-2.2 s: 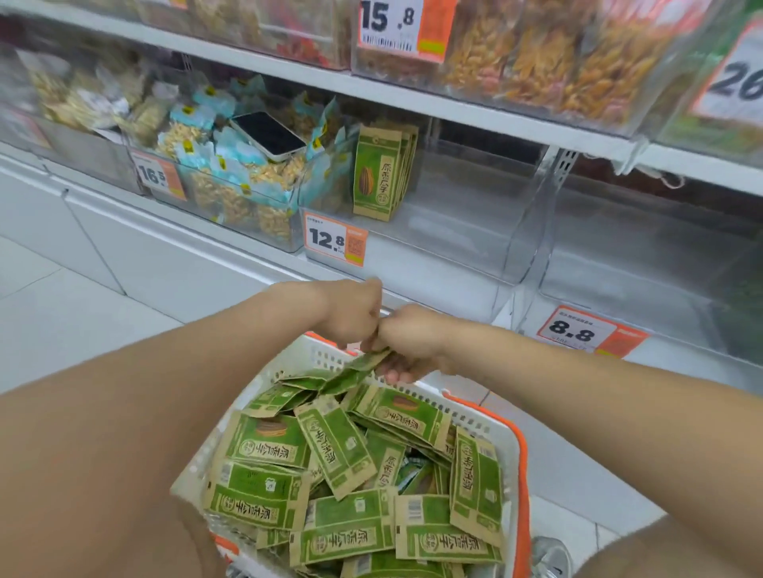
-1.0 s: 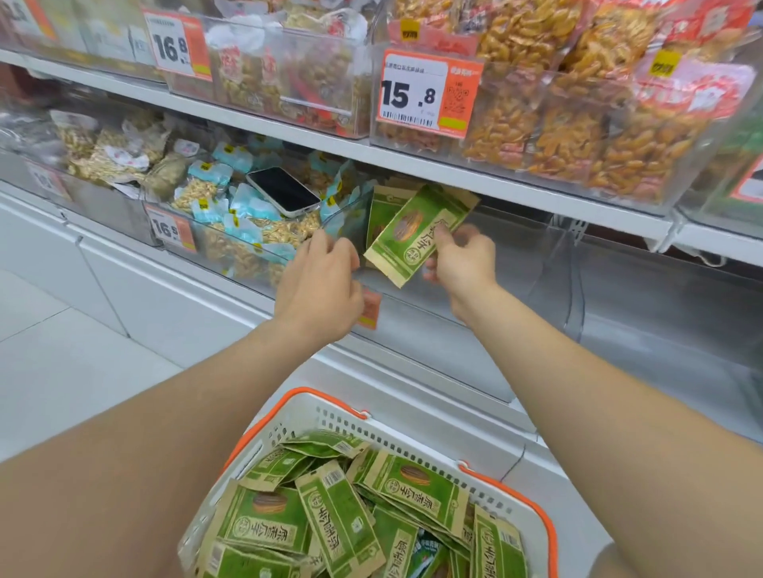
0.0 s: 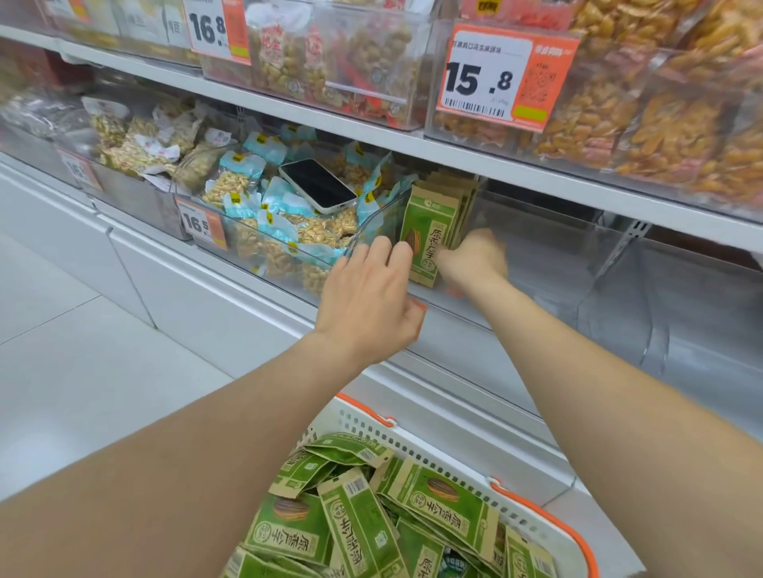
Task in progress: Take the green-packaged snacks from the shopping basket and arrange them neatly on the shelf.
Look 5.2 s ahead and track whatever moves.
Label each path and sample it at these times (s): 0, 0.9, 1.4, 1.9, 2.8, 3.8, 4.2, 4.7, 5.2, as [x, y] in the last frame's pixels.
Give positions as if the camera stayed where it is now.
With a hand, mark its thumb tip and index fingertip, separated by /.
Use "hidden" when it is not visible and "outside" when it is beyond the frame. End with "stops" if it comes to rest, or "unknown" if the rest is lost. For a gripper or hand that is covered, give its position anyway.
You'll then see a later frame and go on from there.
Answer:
green sunflower seed packet: [531, 560] outside [470, 575] [450, 347] [437, 238] [422, 242] stops
left hand: [406, 299]/[397, 282] [458, 546]/[437, 538] [458, 479]/[460, 488] [436, 330]/[455, 338] [420, 265]/[429, 262] [383, 289]/[396, 276] [395, 294]/[396, 272] [415, 400]/[403, 402] outside
right hand: [438, 244]/[459, 251] outside [479, 563]/[481, 556] [459, 336]/[467, 321] [479, 216]/[454, 215] [443, 233]/[453, 234] [441, 236]/[464, 241] [435, 313]/[433, 322] [487, 510]/[500, 523]

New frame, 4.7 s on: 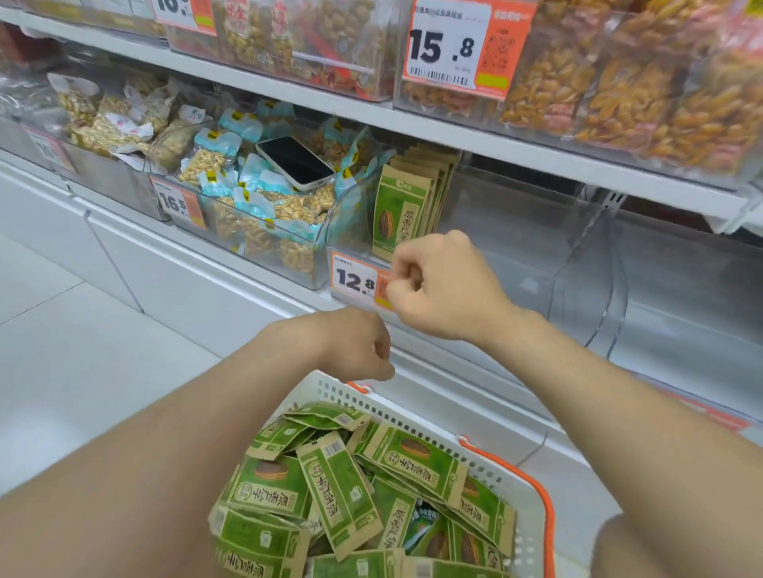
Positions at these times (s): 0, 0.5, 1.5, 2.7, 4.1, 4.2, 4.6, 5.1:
green sunflower seed packet: [453, 570] [453, 570] [434, 402] [436, 252] [392, 223] stops
left hand: [391, 368]/[380, 370] [404, 552]/[382, 551] [419, 387]/[433, 404] [393, 245]/[416, 262] [361, 265]/[350, 240] [359, 257]/[346, 247] [377, 389]/[365, 390] [335, 501]/[367, 482]
right hand: [405, 282]/[404, 291] [460, 466]/[470, 477] [499, 502]/[447, 384] [442, 261]/[448, 262] [395, 226]/[427, 234] [404, 228]/[427, 239] [406, 395]/[429, 401] [432, 491]/[450, 501]

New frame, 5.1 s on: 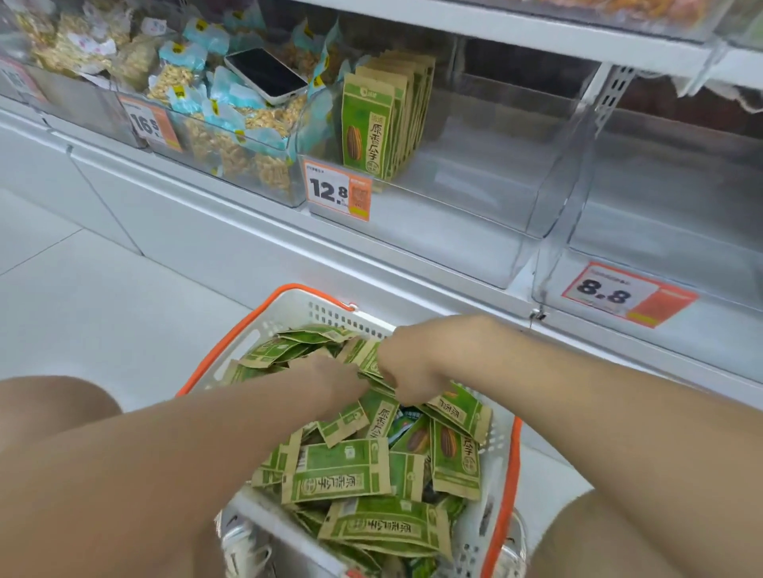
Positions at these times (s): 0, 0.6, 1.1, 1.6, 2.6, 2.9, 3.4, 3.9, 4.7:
green sunflower seed packet: [334, 411] [322, 414] [360, 317] [376, 241] [373, 130] [362, 130] stops
left hand: [324, 397]/[354, 384] [331, 400]/[351, 391] [370, 294]/[396, 290] [401, 177]/[414, 222] [329, 152]/[311, 130] [322, 149]/[308, 141] [336, 144]/[350, 119] [344, 144]/[341, 139] [377, 319]/[369, 329]
right hand: [404, 375]/[418, 381] [391, 371]/[388, 365] [431, 311]/[376, 279] [400, 189]/[420, 193] [381, 128]/[400, 150] [376, 134]/[383, 144] [373, 138]/[389, 154] [363, 170]/[378, 189] [418, 389]/[409, 388]

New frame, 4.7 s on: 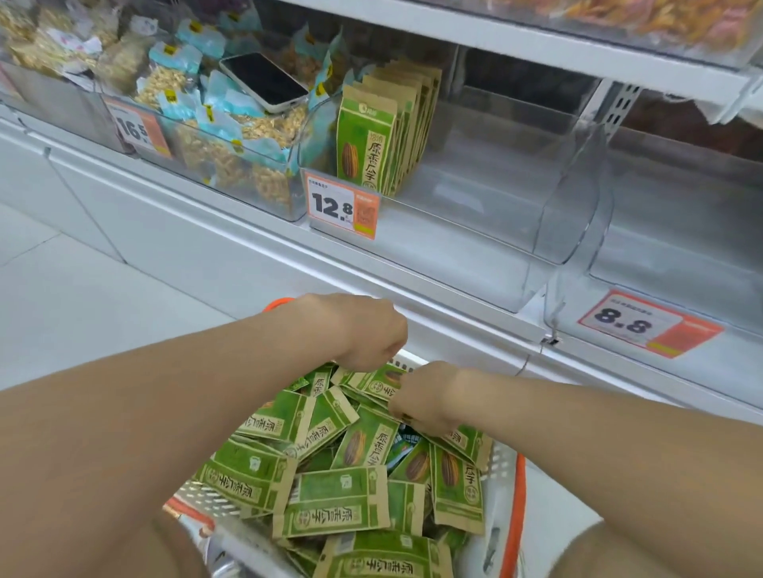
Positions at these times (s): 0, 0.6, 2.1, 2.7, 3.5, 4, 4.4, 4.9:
green sunflower seed packet: [379, 384] [368, 337] [367, 153] [355, 151] [348, 154] [333, 169] stops
green sunflower seed packet: [461, 439] [461, 439] [461, 439] [461, 439] [461, 439] [446, 428] [430, 406] [407, 374]
left hand: [382, 342]/[373, 353] [365, 269]/[371, 284] [296, 179]/[322, 168] [308, 185]/[325, 170] [338, 206]/[346, 163] [385, 364]/[388, 352] [394, 384]/[384, 377] [376, 363]/[374, 334]
right hand: [422, 414]/[412, 412] [389, 314]/[376, 303] [385, 146]/[394, 170] [367, 142]/[386, 151] [382, 175]/[377, 177] [452, 402]/[424, 399] [450, 446]/[434, 436] [434, 382]/[401, 354]

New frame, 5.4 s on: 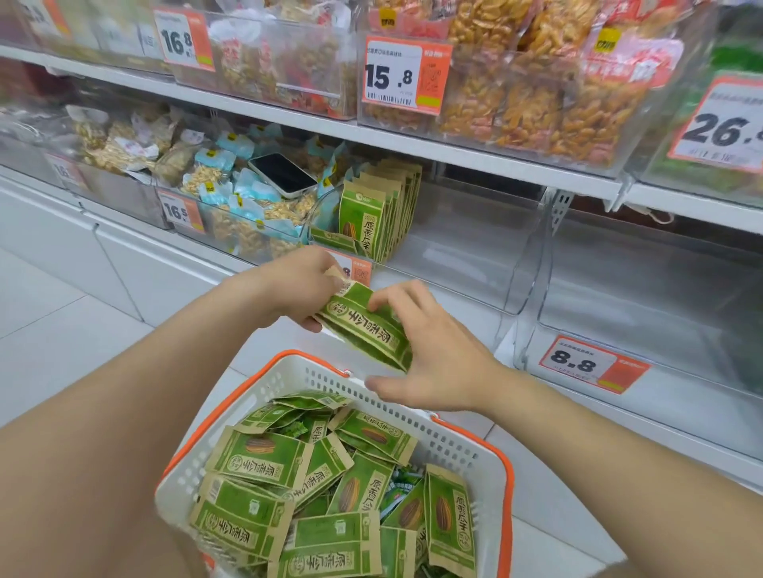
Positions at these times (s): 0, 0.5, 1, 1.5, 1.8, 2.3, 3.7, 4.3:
green sunflower seed packet: [335, 242] [335, 242] [335, 242] [348, 208] hidden hidden hidden hidden
green sunflower seed packet: [365, 323] [380, 279] [394, 204] [368, 234] [354, 226] [343, 223] stops
green sunflower seed packet: [325, 547] [325, 547] [325, 547] [325, 547] [325, 547] [325, 547] [384, 466] [391, 290]
left hand: [339, 280]/[339, 292] [361, 254]/[357, 286] [300, 245]/[322, 238] [315, 242]/[345, 197] [314, 238]/[334, 187] [335, 269]/[344, 264] [392, 405]/[396, 421] [361, 220]/[378, 277]
right hand: [371, 375]/[370, 314] [403, 262]/[420, 254] [405, 222]/[410, 212] [380, 241]/[386, 246] [360, 235]/[375, 248] [372, 272]/[364, 280] [432, 414]/[396, 408] [404, 270]/[419, 267]

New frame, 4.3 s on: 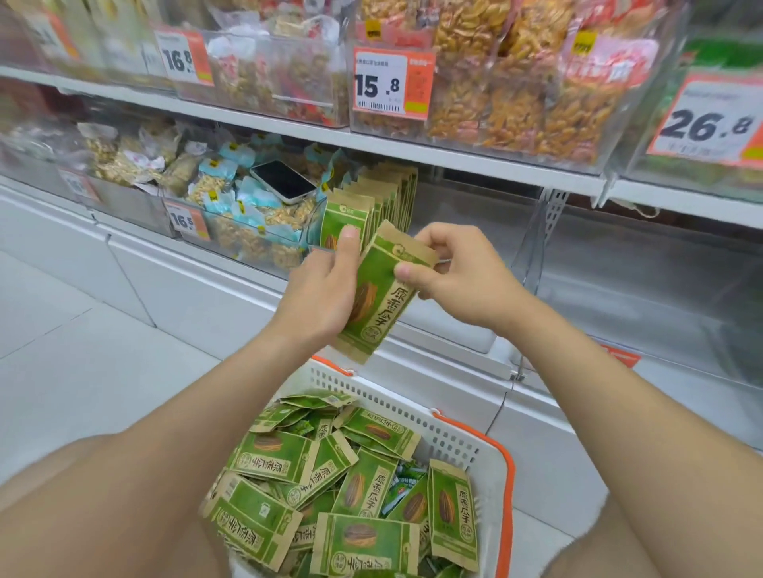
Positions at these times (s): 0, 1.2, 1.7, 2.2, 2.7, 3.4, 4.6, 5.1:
green sunflower seed packet: [381, 290] [358, 216] [335, 232] [329, 228] [329, 228] [329, 228] [329, 228] hidden
green sunflower seed packet: hidden hidden hidden hidden outside [410, 490] [353, 210] [336, 216]
left hand: [352, 224]/[372, 278] [311, 257]/[309, 236] [310, 263]/[313, 227] [364, 351]/[366, 348] outside/[382, 555] [406, 458]/[409, 474] [313, 268]/[322, 233] [312, 246]/[315, 213]
right hand: [396, 270]/[411, 267] [368, 228]/[376, 214] [358, 245]/[362, 260] [394, 342]/[401, 342] [422, 485]/[434, 490] [445, 407]/[436, 408] [377, 208]/[374, 207] [352, 224]/[359, 225]

